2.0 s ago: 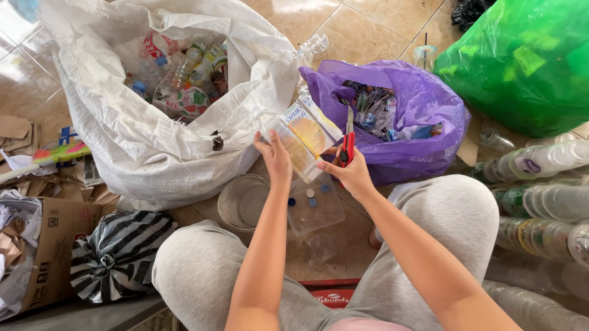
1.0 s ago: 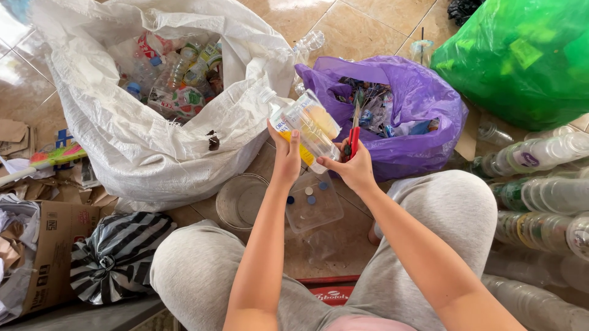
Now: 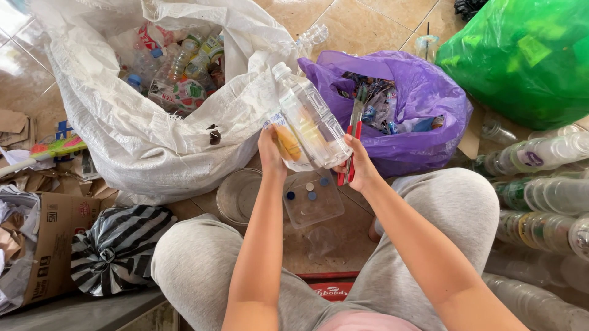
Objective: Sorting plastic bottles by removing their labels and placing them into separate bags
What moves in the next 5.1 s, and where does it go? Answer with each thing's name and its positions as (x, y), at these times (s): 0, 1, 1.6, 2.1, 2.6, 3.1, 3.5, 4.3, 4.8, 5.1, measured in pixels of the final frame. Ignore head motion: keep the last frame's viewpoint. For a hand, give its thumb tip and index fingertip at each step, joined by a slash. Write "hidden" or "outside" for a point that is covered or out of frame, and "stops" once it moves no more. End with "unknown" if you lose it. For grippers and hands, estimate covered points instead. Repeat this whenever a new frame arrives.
clear plastic bottle: (311, 118) (325, 137) (346, 171) (350, 146) (399, 118) (388, 119) (303, 148) (217, 205) (222, 209) (238, 194)
orange and white bottle label: (288, 143) (296, 127) (296, 132) (296, 148) (342, 91) (362, 97) stops
red utility knife: (352, 138) (364, 124) (351, 126) (381, 122) (446, 116) (431, 111) (406, 114) (356, 129) (359, 133) (347, 138)
left hand: (270, 129)/(277, 129) (327, 136)/(313, 142) (281, 114)/(285, 137) (288, 138)/(280, 127) (343, 83)/(320, 75) (383, 135)/(375, 106) (303, 169)/(292, 142) (234, 204)/(229, 202) (239, 219)/(230, 208) (245, 198)/(228, 191)
right hand: (345, 132)/(341, 146) (332, 145)/(352, 137) (342, 150)/(347, 153) (361, 121)/(356, 132) (411, 109)/(422, 122) (396, 110)/(409, 122) (377, 114)/(391, 125) (338, 129)/(351, 137) (341, 133)/(350, 141) (331, 142)/(333, 145)

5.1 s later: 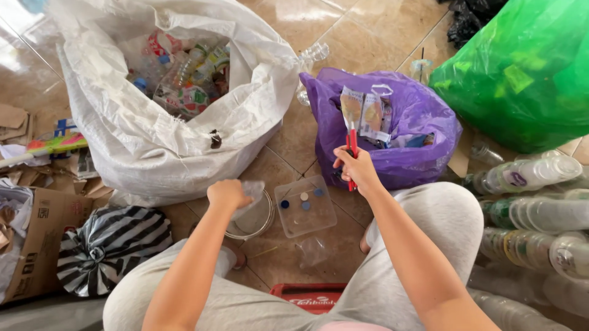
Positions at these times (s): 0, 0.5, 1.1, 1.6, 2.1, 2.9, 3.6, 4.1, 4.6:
clear plastic bottle: (243, 196) (294, 156) (281, 164) (284, 163) (285, 167) (313, 170) (293, 167) (303, 163) (302, 161)
red utility knife: (352, 145) (335, 156) (317, 183) (315, 197) (309, 194) (320, 210) stops
left hand: (250, 199)/(233, 192) (282, 158)/(291, 164) (276, 168)/(278, 170) (275, 170)/(286, 163) (270, 169)/(285, 164) (292, 170)/(308, 174) (276, 157)/(289, 170) (314, 171)/(301, 160) (299, 158)/(300, 148)
right hand: (337, 149)/(338, 152) (327, 155)/(329, 158) (316, 180)/(319, 183) (314, 200)/(320, 201) (314, 180)/(312, 182) (331, 160)/(309, 167) (296, 166)/(301, 165) (304, 170)/(301, 160) (312, 163)/(303, 154)

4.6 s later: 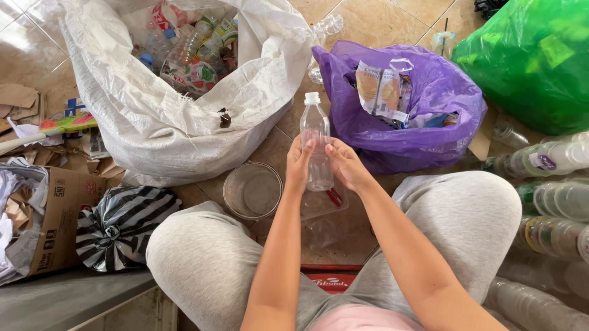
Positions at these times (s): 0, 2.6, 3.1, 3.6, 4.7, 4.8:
clear plastic bottle: (316, 143) (342, 158) (345, 158) (340, 162) (326, 142) (322, 153)
right hand: (327, 145)/(317, 136) (344, 156)/(348, 161) (345, 158)/(352, 162) (343, 161)/(344, 166) (338, 129)/(325, 141) (337, 133)/(325, 145)

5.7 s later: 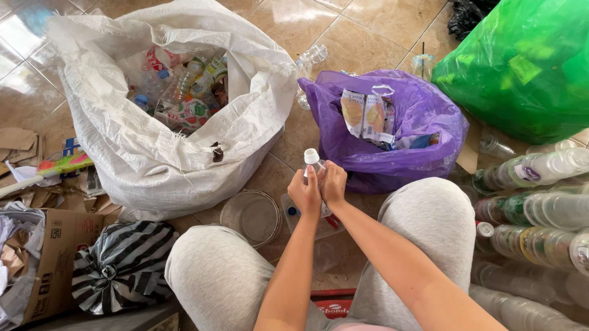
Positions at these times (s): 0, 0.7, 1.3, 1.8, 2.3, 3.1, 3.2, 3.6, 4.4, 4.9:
left hand: (311, 166)/(312, 183) (305, 156)/(308, 168) (307, 163)/(306, 164) (327, 170)/(313, 174) (322, 171)/(312, 183) (318, 170)/(310, 181) (318, 170)/(310, 181) (319, 170)/(311, 180) (316, 168)/(309, 175) (277, 166)/(302, 174)
right hand: (328, 164)/(320, 177) (332, 145)/(311, 154) (336, 147)/(317, 158) (333, 159)/(321, 171) (331, 161)/(320, 179) (329, 162)/(315, 173) (330, 162)/(314, 172) (330, 163)/(314, 171) (326, 163)/(312, 169) (309, 165)/(308, 169)

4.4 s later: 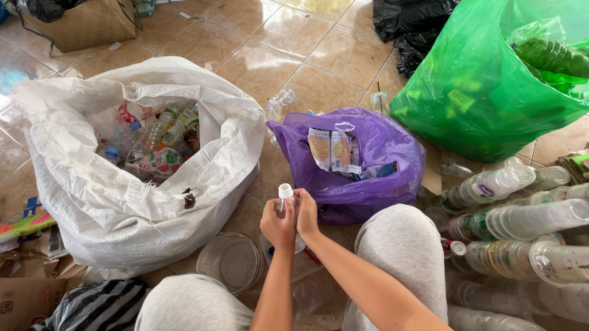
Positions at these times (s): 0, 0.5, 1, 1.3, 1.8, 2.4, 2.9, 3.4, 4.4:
clear plastic bottle: (288, 214) (285, 220) (289, 231) (295, 226) (300, 219) (309, 210) (333, 188) (329, 189) (322, 189)
left hand: (289, 199)/(283, 206) (251, 200)/(277, 205) (255, 195)/(284, 207) (262, 195)/(274, 192) (277, 197)/(286, 187) (289, 198)/(302, 186) (328, 215)/(303, 185) (315, 209)/(301, 188) (340, 221)/(318, 203)
right hand: (298, 193)/(286, 200) (283, 196)/(282, 200) (294, 192)/(283, 201) (301, 185)/(285, 199) (308, 189)/(293, 206) (319, 183)/(304, 204) (370, 165)/(349, 172) (326, 171)/(335, 166) (323, 173)/(324, 160)

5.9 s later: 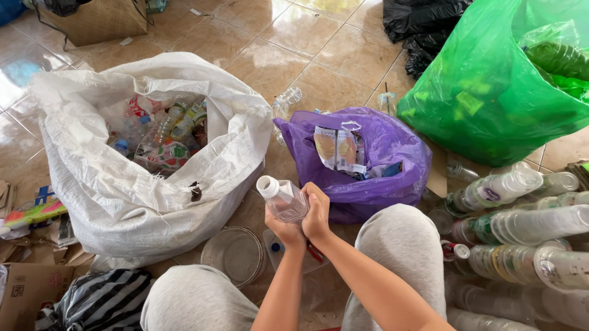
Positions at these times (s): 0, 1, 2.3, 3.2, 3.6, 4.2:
clear plastic bottle: (284, 200) (267, 187) (286, 180) (300, 190) (301, 192) (291, 195)
left hand: (271, 205)/(285, 198) (256, 191)/(277, 198) (285, 191)/(289, 186) (313, 207)/(298, 192) (327, 207)/(313, 204) (305, 204)/(304, 207)
right hand: (313, 192)/(301, 205) (277, 215)/(280, 189) (289, 216)/(298, 193) (322, 185)/(300, 192) (314, 196)/(311, 203) (317, 186)/(300, 200)

